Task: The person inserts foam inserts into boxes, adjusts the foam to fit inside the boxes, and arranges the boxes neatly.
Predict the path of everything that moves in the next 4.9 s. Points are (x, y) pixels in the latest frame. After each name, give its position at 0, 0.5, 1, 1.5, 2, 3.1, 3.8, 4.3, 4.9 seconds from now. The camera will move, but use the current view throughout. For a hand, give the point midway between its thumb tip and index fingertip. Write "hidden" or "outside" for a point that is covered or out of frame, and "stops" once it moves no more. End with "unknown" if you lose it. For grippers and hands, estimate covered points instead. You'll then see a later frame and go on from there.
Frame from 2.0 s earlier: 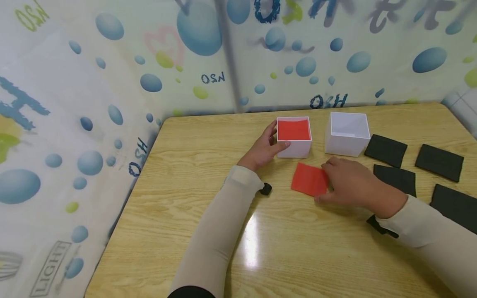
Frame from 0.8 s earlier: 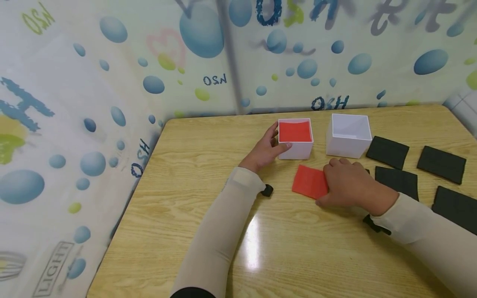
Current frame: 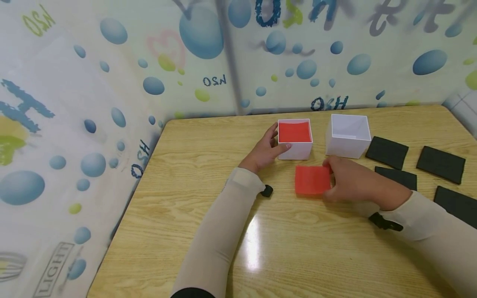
red foam pad: (313, 180) (311, 172) (306, 148) (297, 131) (294, 129) (292, 129) (290, 129) (292, 128) (294, 128)
right hand: (319, 182) (317, 169) (314, 146) (304, 130) (300, 127) (290, 146) (285, 147) (282, 149) (280, 149)

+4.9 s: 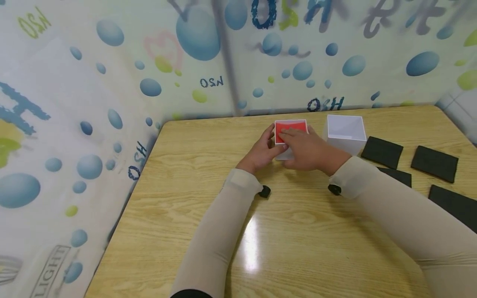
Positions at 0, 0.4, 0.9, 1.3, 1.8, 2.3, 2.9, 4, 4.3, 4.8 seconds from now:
left hand: (277, 133) (276, 134) (258, 117) (292, 104) (342, 106) (347, 116) (336, 123) (334, 127) stops
right hand: (277, 150) (288, 150) (327, 161) (343, 165) (357, 160) (358, 165) (356, 172) (356, 181) stops

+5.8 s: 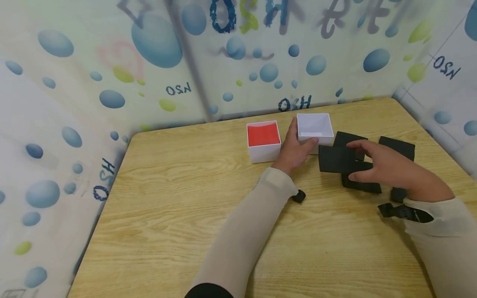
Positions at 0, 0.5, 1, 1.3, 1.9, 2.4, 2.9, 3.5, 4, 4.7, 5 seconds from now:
black foam pad: (337, 159) (341, 129) (320, 122) (316, 123) (314, 124) (313, 125) (312, 125) (308, 127) (305, 128) (309, 131) (309, 131)
right hand: (343, 160) (347, 131) (326, 121) (321, 120) (317, 122) (312, 134) (311, 144) (307, 144) (303, 144) (335, 144) (352, 149)

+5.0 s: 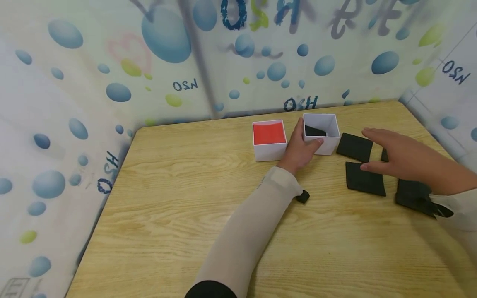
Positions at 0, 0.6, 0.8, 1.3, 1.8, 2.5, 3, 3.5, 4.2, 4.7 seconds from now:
black foam pad: (364, 179) (364, 179) (364, 179) (365, 178) (364, 178) (365, 167) (361, 145) (340, 127) (323, 121) (321, 123)
right hand: (359, 150) (375, 172) (373, 176) (372, 181) (371, 181) (371, 170) (366, 147) (345, 128) (328, 121) (327, 123)

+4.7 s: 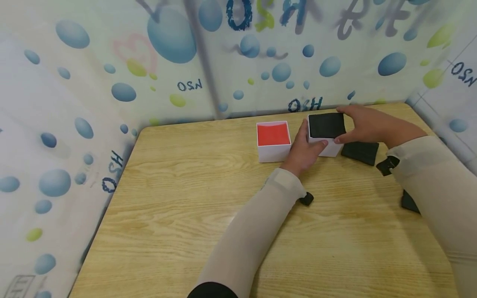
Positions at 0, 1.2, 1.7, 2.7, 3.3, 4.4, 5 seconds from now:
right hand: (332, 124) (330, 142) (326, 143) (326, 158) (322, 148) (319, 142) (316, 144)

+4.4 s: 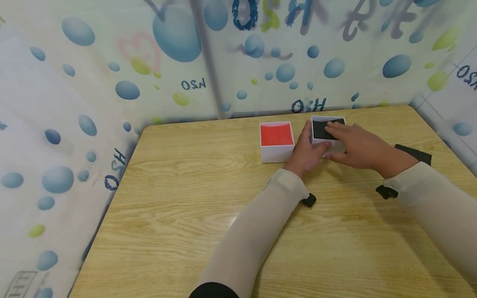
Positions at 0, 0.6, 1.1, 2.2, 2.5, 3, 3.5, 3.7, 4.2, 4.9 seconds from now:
black foam pad: (359, 150) (359, 150) (359, 150) (359, 150) (359, 150) (363, 150) (367, 143) (370, 134) (361, 116) (333, 127)
right hand: (322, 143) (320, 145) (331, 142) (370, 139) (371, 150) (369, 155) (373, 147) (377, 136) (366, 116) (337, 125)

